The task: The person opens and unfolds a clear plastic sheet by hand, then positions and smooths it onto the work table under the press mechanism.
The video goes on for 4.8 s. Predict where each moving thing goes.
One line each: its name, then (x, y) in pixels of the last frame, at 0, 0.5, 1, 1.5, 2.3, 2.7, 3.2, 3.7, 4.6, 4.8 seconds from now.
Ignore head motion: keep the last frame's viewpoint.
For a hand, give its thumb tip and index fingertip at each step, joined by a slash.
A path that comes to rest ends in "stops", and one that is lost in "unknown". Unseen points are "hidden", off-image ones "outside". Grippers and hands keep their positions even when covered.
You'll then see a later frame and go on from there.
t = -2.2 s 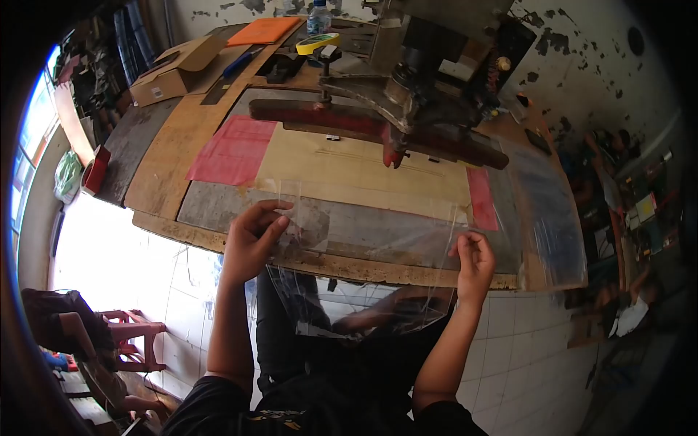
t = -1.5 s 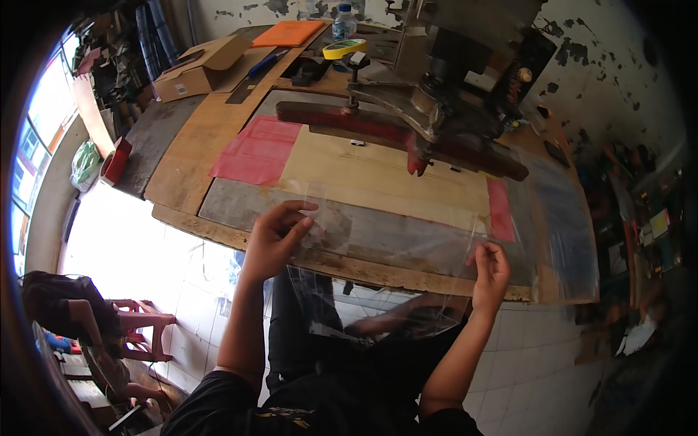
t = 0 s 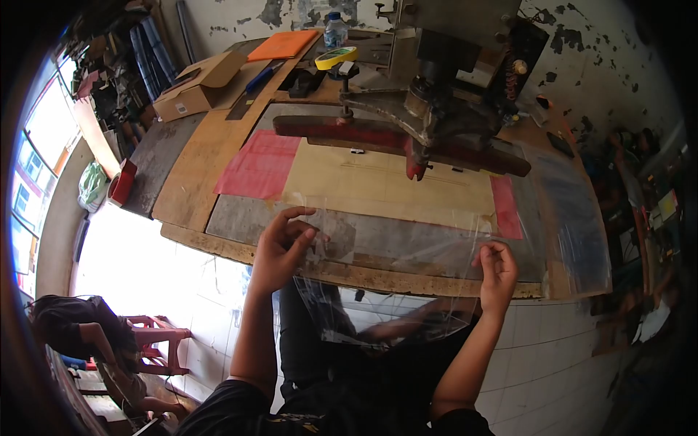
left hand: (312, 233)/(311, 211) (313, 233)/(310, 211) (315, 234)/(311, 213) (313, 234)/(312, 212) (314, 234)/(310, 209) (313, 231)/(302, 200) (314, 237)/(308, 202) (317, 239)/(312, 205) (313, 236)/(306, 203) (312, 235)/(305, 203)

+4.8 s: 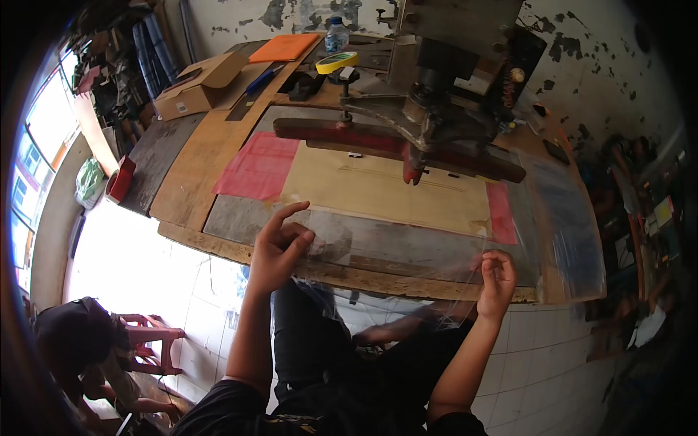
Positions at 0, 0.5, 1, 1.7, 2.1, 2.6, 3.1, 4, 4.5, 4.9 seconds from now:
right hand: (485, 260)/(485, 255) (485, 261)/(484, 256) (484, 260)/(483, 256) (472, 255)/(472, 245) stops

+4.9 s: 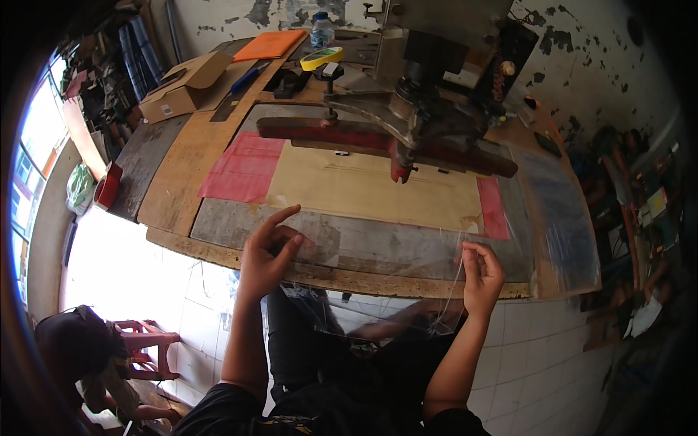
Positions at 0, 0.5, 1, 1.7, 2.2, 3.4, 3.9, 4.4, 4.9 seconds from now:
clear plastic sheet: (376, 278) (374, 279) (374, 280) (377, 278) (377, 279) (360, 304) (351, 339) (341, 345) (343, 343)
left hand: (299, 239)/(295, 208) (298, 240)/(296, 208) (301, 240)/(295, 209) (301, 239)/(297, 208) (301, 238)/(297, 208) (375, 342)/(369, 330) (376, 321)/(412, 332) (375, 358)/(400, 336) (391, 366)/(412, 338)
right hand: (466, 251)/(465, 245) (467, 250)/(465, 246) (467, 251)/(465, 246) (466, 252)/(465, 246) (464, 255)/(464, 248) (456, 295)/(456, 291) (415, 341)/(424, 330) (407, 345)/(422, 319) (387, 384)/(416, 312)

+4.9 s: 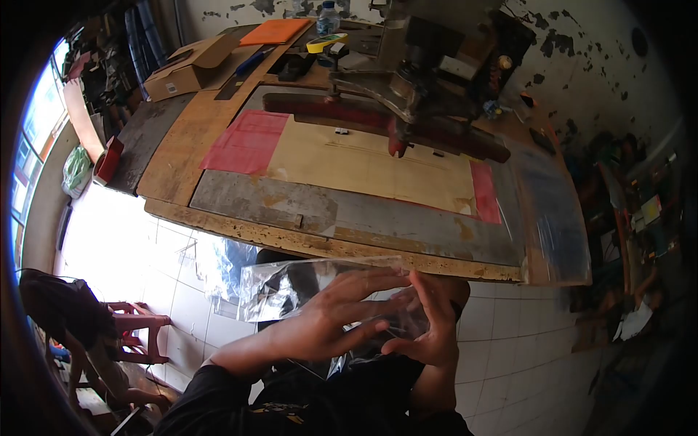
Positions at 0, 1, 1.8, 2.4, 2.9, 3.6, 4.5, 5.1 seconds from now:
clear plastic sheet: (338, 305) (353, 287) (349, 282) (353, 308) (355, 310) (372, 301) (384, 260) (380, 255)
left hand: (385, 330)/(406, 301) (383, 304)/(391, 294) (384, 280)/(378, 271) (395, 299)/(395, 287) (394, 293)/(386, 279) (315, 283)/(298, 281) (323, 221)/(322, 212) (324, 199)/(318, 188)
right hand: (381, 351)/(410, 276) (422, 318)/(428, 300) (410, 326)/(415, 305) (399, 307)/(414, 281) (416, 280)/(420, 272) (458, 265)/(459, 263) (465, 220)/(461, 220) (468, 218)/(465, 219)

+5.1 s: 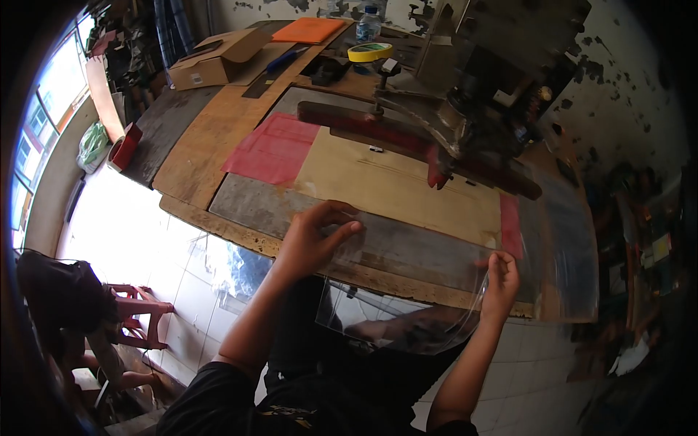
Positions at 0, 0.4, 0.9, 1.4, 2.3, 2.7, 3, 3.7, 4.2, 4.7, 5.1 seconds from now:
left hand: (356, 225)/(350, 211) (351, 221)/(350, 215) (346, 217)/(353, 211) (345, 219)/(353, 215) (339, 213)/(346, 214) stops
right hand: (494, 255)/(491, 254) (495, 259)/(490, 254) (487, 263)/(487, 253) (486, 263)/(489, 252) (479, 276)/(491, 256) (473, 272)/(482, 255) (472, 282)/(483, 274) (484, 289)/(493, 292) (498, 276)/(499, 278) (499, 270)/(502, 268) (492, 266)/(492, 257)

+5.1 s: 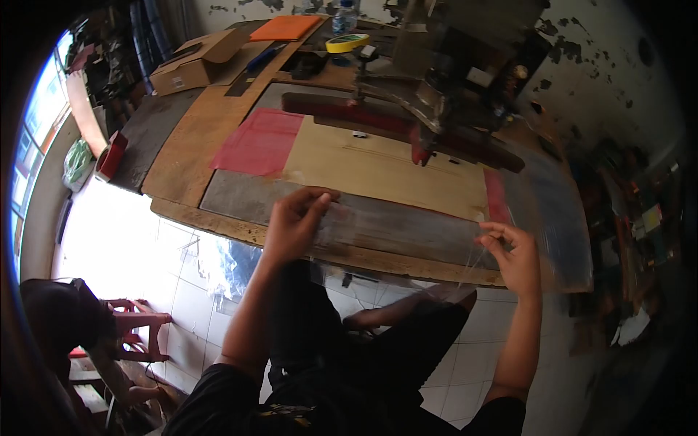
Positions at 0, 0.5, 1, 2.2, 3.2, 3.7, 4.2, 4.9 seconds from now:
clear plastic sheet: (397, 256) (396, 263) (398, 260) (402, 275) (404, 281) (400, 280) (396, 276) (408, 273)
left hand: (328, 196)/(334, 195) (329, 199)/(337, 198) (328, 196)/(335, 196) (331, 219)/(336, 215) (326, 208)/(332, 208) (321, 238)/(328, 235) (318, 249)/(322, 253) (326, 202)/(328, 204)
right hand: (483, 236)/(482, 227) (475, 232)/(474, 237) (481, 236)/(481, 235) (475, 274)/(476, 272) (490, 275)/(486, 276) (479, 270)/(477, 273) (464, 287)/(468, 279) (494, 229)/(491, 230)

